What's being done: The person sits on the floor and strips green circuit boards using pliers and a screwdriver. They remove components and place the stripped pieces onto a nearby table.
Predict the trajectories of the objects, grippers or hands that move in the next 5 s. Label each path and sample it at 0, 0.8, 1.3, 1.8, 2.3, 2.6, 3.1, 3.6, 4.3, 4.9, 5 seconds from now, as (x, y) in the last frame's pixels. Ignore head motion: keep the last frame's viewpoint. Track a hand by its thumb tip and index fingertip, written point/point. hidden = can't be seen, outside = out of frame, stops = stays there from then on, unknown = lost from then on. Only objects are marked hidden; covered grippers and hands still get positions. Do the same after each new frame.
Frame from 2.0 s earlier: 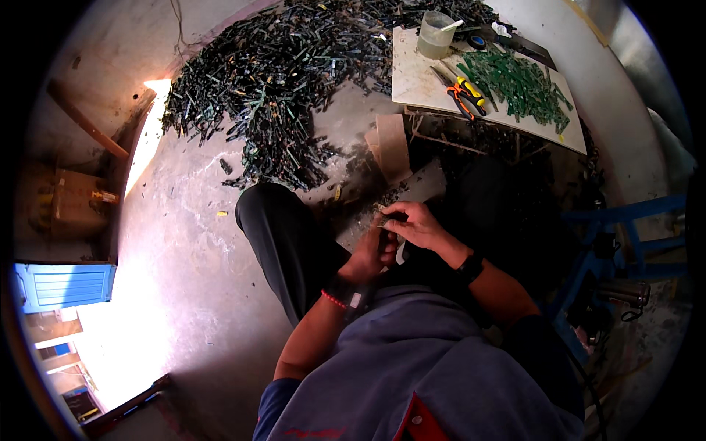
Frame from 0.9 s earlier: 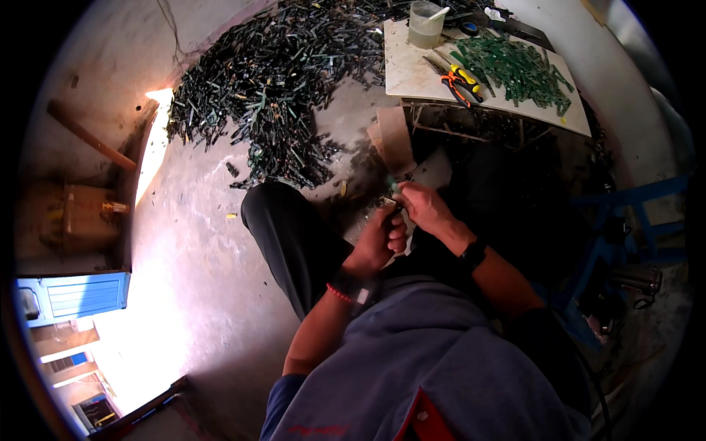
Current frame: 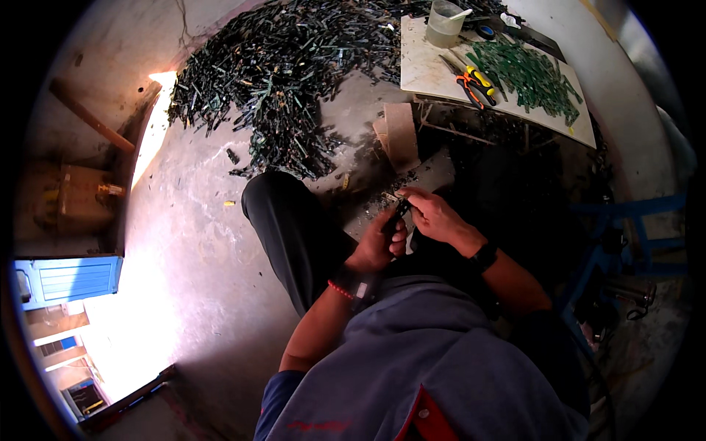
green circuit board strip: (404, 203) (411, 203) (399, 180) (404, 188) (402, 210) (409, 206) (404, 203) (415, 167) (404, 211) (396, 186) (402, 174)
black plastic strip: (394, 218) (393, 223) (402, 216) (396, 221) (389, 222) (392, 220) (397, 213) (410, 210) (389, 220) (400, 220) (404, 216)
left hand: (390, 207)/(397, 226) (390, 209)/(399, 227) (399, 211)/(404, 227) (394, 211)/(401, 230) (386, 207)/(395, 226) (388, 209)/(396, 228) (388, 207)/(401, 226) (406, 208)/(414, 223) unknown
right hand: (414, 207)/(403, 195) (409, 211)/(402, 199) (409, 198)/(410, 198) (412, 208)/(404, 201) (411, 216)/(407, 207) (408, 213)/(403, 203) (410, 200)/(408, 197) (415, 187)/(413, 193) (410, 215)/(408, 203) (409, 197)/(412, 198) (410, 191)/(417, 197)

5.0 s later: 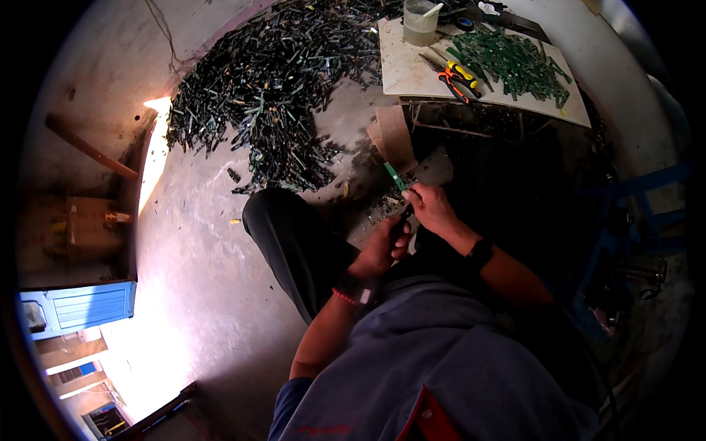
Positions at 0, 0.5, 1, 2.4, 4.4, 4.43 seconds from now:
green circuit board strip: (396, 178) (393, 185) (407, 209) (392, 192) (481, 156) (468, 157)
right hand: (406, 194)/(414, 199) (410, 208)/(402, 196) (408, 219)/(402, 210) (407, 215)/(400, 199) (489, 171)/(479, 170) (475, 174)/(467, 172)

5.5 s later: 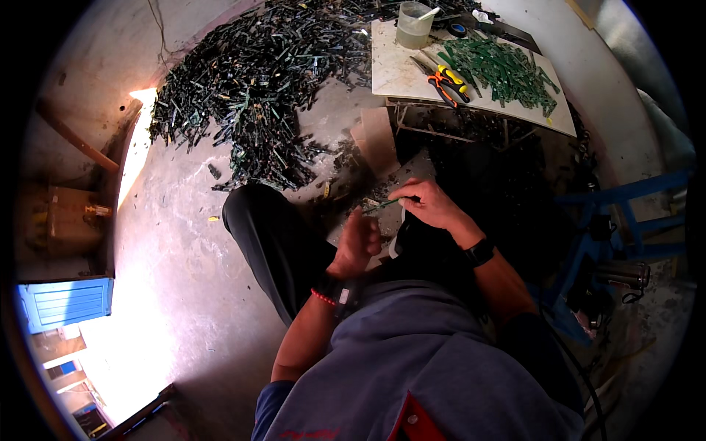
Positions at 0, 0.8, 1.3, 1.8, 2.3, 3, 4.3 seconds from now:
green circuit board strip: (381, 206) (391, 198) (389, 200) (386, 200) (384, 201) (381, 197) (374, 193)
orange-handled needle-nose pliers: (440, 85) (440, 85) (440, 85) (440, 85) (440, 85) (459, 131) (407, 195)
left hand: (358, 208)/(372, 228) (369, 211)/(374, 225) (372, 213)/(378, 228) (370, 216)/(377, 233) (368, 216)/(373, 234) (367, 214)/(374, 233) (363, 208)/(370, 223)
right hand: (405, 203)/(394, 197) (404, 194)/(395, 179) (407, 185)/(399, 184) (458, 104)/(464, 99) (466, 83)/(471, 76) (472, 139)/(441, 141) (423, 189)/(416, 177)

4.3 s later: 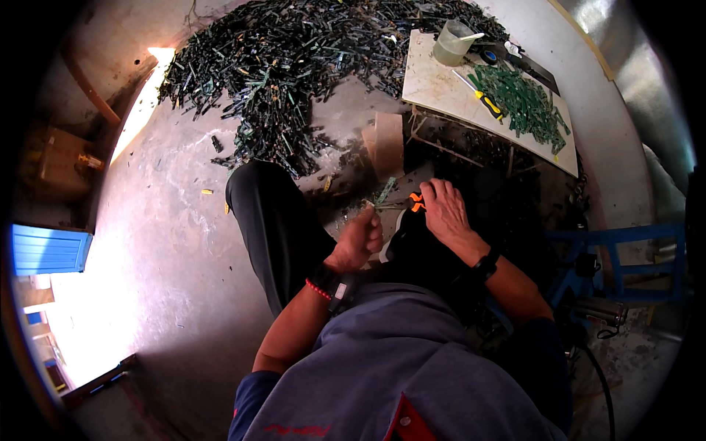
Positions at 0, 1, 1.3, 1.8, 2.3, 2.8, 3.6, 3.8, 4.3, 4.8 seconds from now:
green circuit board strip: (384, 194) (379, 197) (383, 188) (386, 198) (387, 198) (383, 202) (389, 197) (389, 199) (374, 192) (391, 124)
orange-handled needle-nose pliers: (415, 202) (400, 245) (416, 206) (408, 170) (414, 168) (407, 175) (418, 173) (413, 179) (464, 127) (477, 106)
left hand: (370, 206)/(374, 223) (368, 210)/(371, 231) (371, 205)/(376, 223) (373, 206)/(378, 228) (372, 204)/(377, 225) (375, 205)/(375, 227) (371, 204)/(375, 227) (374, 208)/(377, 231) (363, 207)/(365, 229) (376, 132)/(373, 162)
right hand: (431, 199)/(426, 186) (410, 263)/(401, 267) (413, 218)/(410, 221) (396, 180)/(392, 178) (403, 176)/(399, 171) (398, 181)/(394, 187) (406, 181)/(401, 176) (401, 186)/(397, 186) (460, 138)/(472, 125) (481, 83)/(494, 74)

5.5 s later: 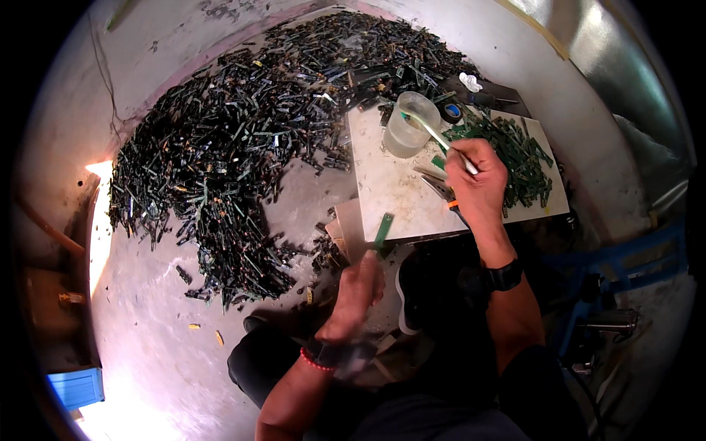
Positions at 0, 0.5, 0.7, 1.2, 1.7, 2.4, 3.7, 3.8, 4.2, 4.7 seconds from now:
green circuit board strip: (383, 232) (386, 228) (383, 225) (380, 222) (369, 220) (371, 216) (382, 223) (384, 220) (383, 224) (377, 221)
pale green toothbrush: (439, 139) (438, 143) (434, 143) (437, 138) (408, 219) (405, 240) (428, 210) (414, 235) (430, 210) (383, 199)
left hand: (371, 255)/(377, 281) (375, 248)/(382, 277) (372, 245)/(380, 277) (368, 240)/(377, 270) (358, 239)/(374, 264) (353, 240)/(366, 261) stops
right hand: (455, 153)/(457, 145) (466, 177)/(464, 163) (469, 174)/(467, 158) (463, 182)/(460, 170) (445, 228)/(446, 228) (438, 245)/(438, 241) (458, 225)/(456, 221) (451, 243)/(451, 240) (460, 222)/(461, 221) (400, 228)/(407, 231)

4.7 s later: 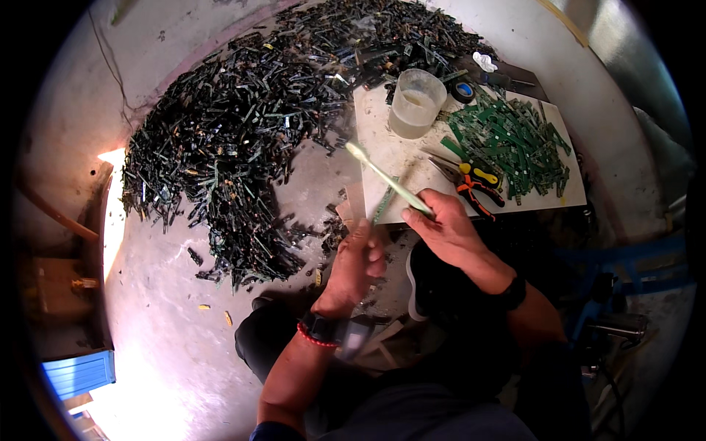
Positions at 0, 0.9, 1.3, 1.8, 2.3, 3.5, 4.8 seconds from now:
green circuit board strip: (384, 203) (395, 218) (400, 235) (395, 224) (383, 203) (376, 203) (393, 205)
pale green toothbrush: (389, 180) (375, 191) (380, 209) (368, 196) (421, 167) (415, 211) (430, 209)
left hand: (363, 220)/(370, 244) (363, 223)/(380, 252) (382, 233)/(384, 254) (378, 228)/(380, 259) (358, 219)/(367, 250) (354, 220)/(369, 240) (373, 228)/(376, 243)
right hand: (407, 211)/(415, 215) (409, 208)/(413, 211) (416, 220)/(421, 219) (404, 207)/(408, 205) (451, 191)/(459, 200) (444, 221)/(452, 226) (462, 214)/(465, 216)

